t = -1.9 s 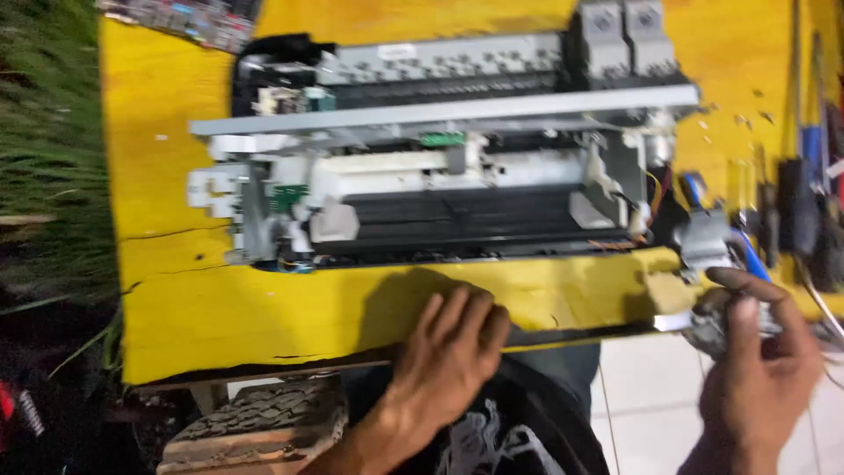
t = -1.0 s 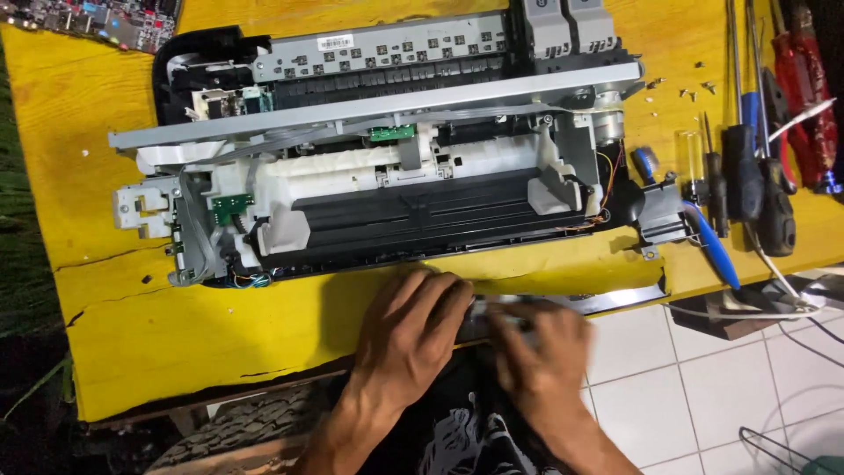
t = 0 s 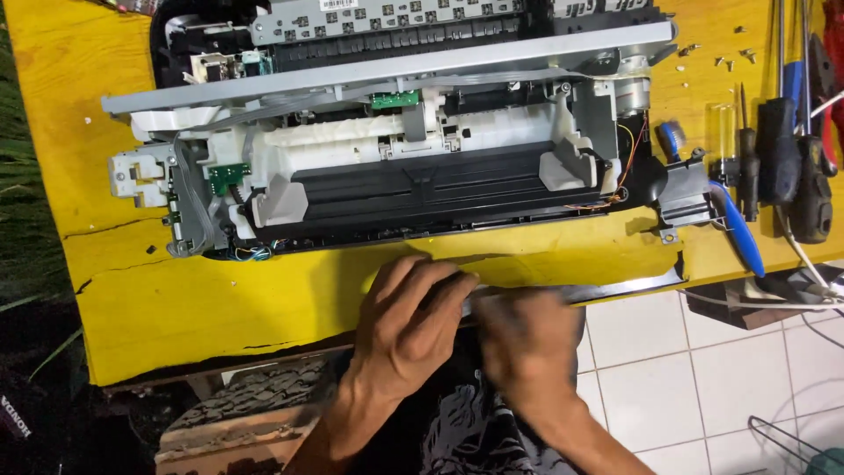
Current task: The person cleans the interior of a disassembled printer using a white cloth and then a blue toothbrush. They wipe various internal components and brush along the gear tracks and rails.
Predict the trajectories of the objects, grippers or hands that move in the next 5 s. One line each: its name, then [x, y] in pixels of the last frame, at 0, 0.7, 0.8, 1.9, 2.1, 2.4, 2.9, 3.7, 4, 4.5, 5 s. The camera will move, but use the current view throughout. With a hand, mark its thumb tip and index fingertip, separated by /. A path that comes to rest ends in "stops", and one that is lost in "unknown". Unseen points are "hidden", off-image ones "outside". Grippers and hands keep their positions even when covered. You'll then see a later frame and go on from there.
crumpled stained white cloth: [491, 303] [618, 244] [597, 234] [462, 239] [469, 254] [435, 247] [429, 147] [479, 132] [423, 136] [434, 143] [476, 124]
left hand: [458, 278]/[469, 276] [244, 310]/[258, 298] [163, 285]/[111, 274] [188, 282]/[181, 239] [188, 281]/[182, 239] [202, 279]/[180, 236] [205, 276]/[177, 236] [195, 271]/[171, 232] [195, 270]/[170, 232] [192, 298]/[133, 281] [384, 226]/[396, 193]
right hand: [500, 308]/[479, 293] [622, 255]/[636, 229] [588, 251]/[613, 218] [463, 243]/[474, 229] [487, 267]/[485, 254] [450, 252]/[454, 232] [438, 152]/[445, 145] [506, 170]/[490, 125] [431, 154]/[440, 144] [449, 159]/[447, 156] [511, 133]/[498, 93]

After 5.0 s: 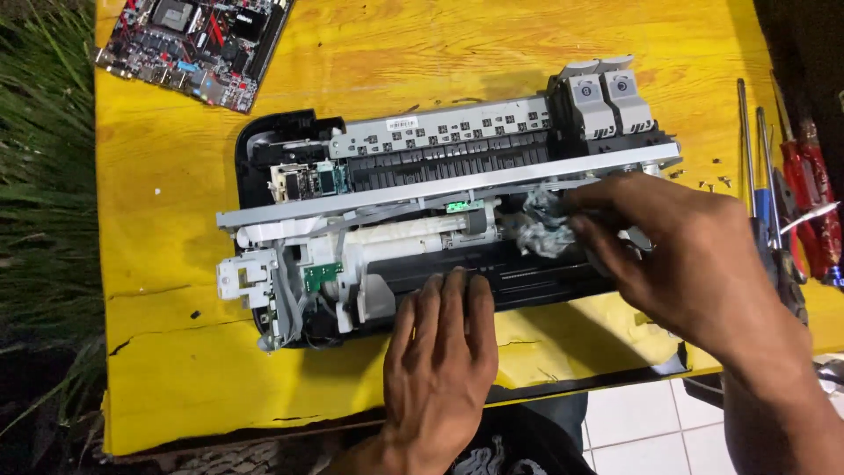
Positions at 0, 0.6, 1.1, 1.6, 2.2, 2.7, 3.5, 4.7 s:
crumpled stained white cloth: [546, 224] [456, 243] [525, 229] [403, 270] [448, 255] [564, 226] [551, 214] [521, 214]
left hand: [470, 310]/[476, 280] [462, 302]/[471, 285] [464, 285]/[469, 276] [464, 291]/[465, 298] [463, 293]/[466, 295] [469, 288]/[474, 284] stops
right hand: [576, 231]/[564, 202] [527, 282]/[459, 266] [524, 271]/[508, 256] [429, 289]/[364, 261] [452, 273]/[485, 287] [585, 243]/[562, 235] [529, 273]/[509, 219] [537, 213]/[557, 225]

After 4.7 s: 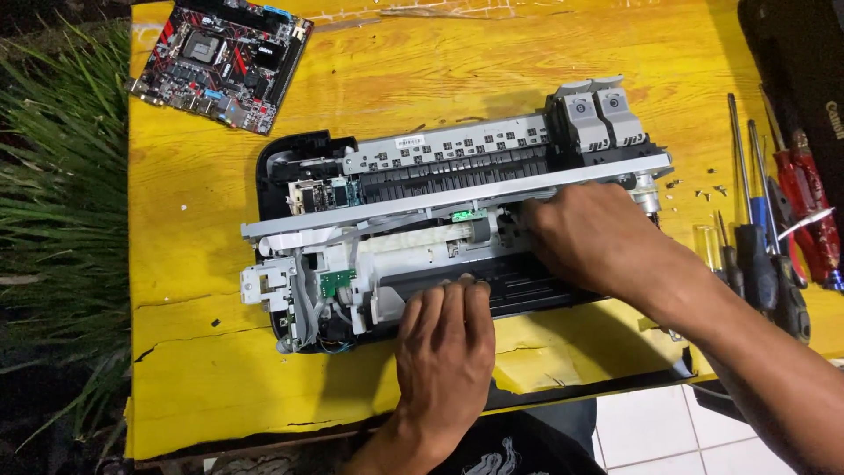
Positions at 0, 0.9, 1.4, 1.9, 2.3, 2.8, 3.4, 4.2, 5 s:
crumpled stained white cloth: [524, 224] [501, 248] [381, 261] [413, 257] [372, 249] [409, 256] [438, 248] [519, 250] [557, 218]
left hand: [473, 289]/[477, 292] [479, 289]/[478, 293] [470, 289]/[477, 304] [462, 291]/[476, 315] [462, 294]/[476, 320] [461, 297]/[474, 308] [466, 298]/[476, 313] [456, 311]/[469, 265] [459, 297]/[471, 290]
right hand: [538, 224]/[557, 235] [517, 267]/[486, 247] [389, 295]/[413, 287] [421, 273]/[450, 281] [392, 256]/[404, 257] [439, 249]/[441, 252] [462, 251]/[472, 252] [536, 276]/[534, 246] [554, 240]/[580, 203]

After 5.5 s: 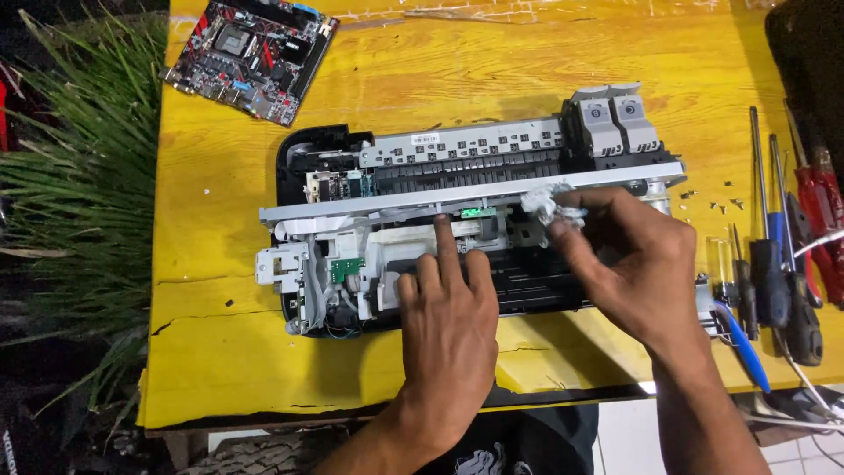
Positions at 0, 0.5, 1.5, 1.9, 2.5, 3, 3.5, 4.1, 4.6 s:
crumpled stained white cloth: [550, 211] [521, 232] [514, 240] [496, 231] [524, 227] [534, 222] [517, 230] [513, 232] [498, 242]
left hand: [457, 303]/[474, 280] [464, 306]/[477, 275] [461, 307]/[473, 272] [464, 292]/[475, 279] [463, 287]/[474, 277] [460, 288]/[474, 284] [463, 286]/[472, 272] [461, 288]/[476, 279] [466, 283]/[473, 283]
right hand: [557, 224]/[564, 206] [534, 247]/[546, 240] [522, 256]/[509, 234] [503, 231]/[522, 243] [521, 237]/[532, 224] [559, 233]/[557, 213] [534, 252]/[541, 257] [528, 253]/[531, 249] [508, 247]/[529, 258]

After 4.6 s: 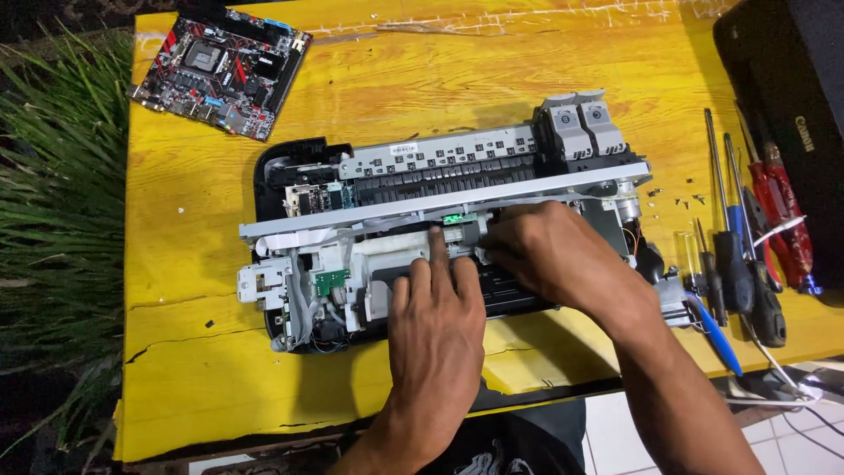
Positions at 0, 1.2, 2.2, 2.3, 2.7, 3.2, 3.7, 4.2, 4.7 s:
crumpled stained white cloth: [483, 245] [495, 236] [645, 227] [639, 229] [690, 233] [626, 233] [570, 234] [521, 234] [562, 221]
left hand: [454, 287]/[461, 287] [441, 296]/[461, 274] [437, 312]/[456, 268] [440, 317]/[458, 275] [445, 315]/[462, 270] [444, 315]/[458, 278] [446, 318]/[459, 274] stops
right hand: [493, 250]/[514, 260] [490, 246]/[501, 239] [648, 237]/[657, 221] [642, 244]/[654, 223] [704, 251]/[707, 237] [553, 242]/[540, 241] [501, 279]/[557, 292] [500, 300]/[490, 270] [507, 261]/[568, 303]

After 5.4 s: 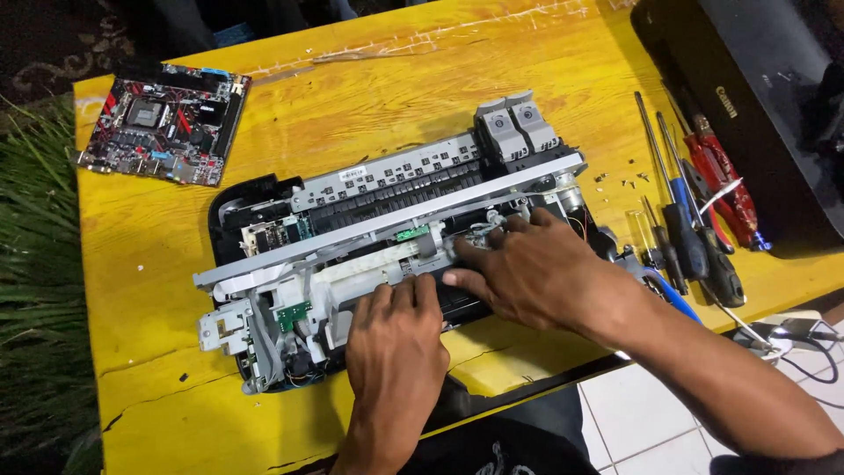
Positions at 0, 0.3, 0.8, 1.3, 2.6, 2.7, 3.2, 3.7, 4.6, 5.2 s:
crumpled stained white cloth: [501, 222] [505, 223] [494, 243] [467, 245] hidden hidden hidden [600, 366] [492, 399] hidden
left hand: [420, 324]/[423, 289] [423, 335]/[421, 282] [428, 339]/[424, 291] [428, 340]/[422, 288] [415, 330]/[418, 303] [418, 329]/[420, 303] [409, 327]/[418, 301] [432, 318]/[421, 251] [448, 383]/[472, 395] [540, 409]/[524, 346]
right hand: [449, 284]/[454, 243] [459, 271]/[534, 298] [490, 262]/[490, 253] [473, 256]/[469, 250] [517, 253]/[505, 259] [510, 243]/[527, 247] [482, 276]/[514, 275] [672, 348]/[629, 344] outside/[499, 446] [538, 410]/[486, 397]

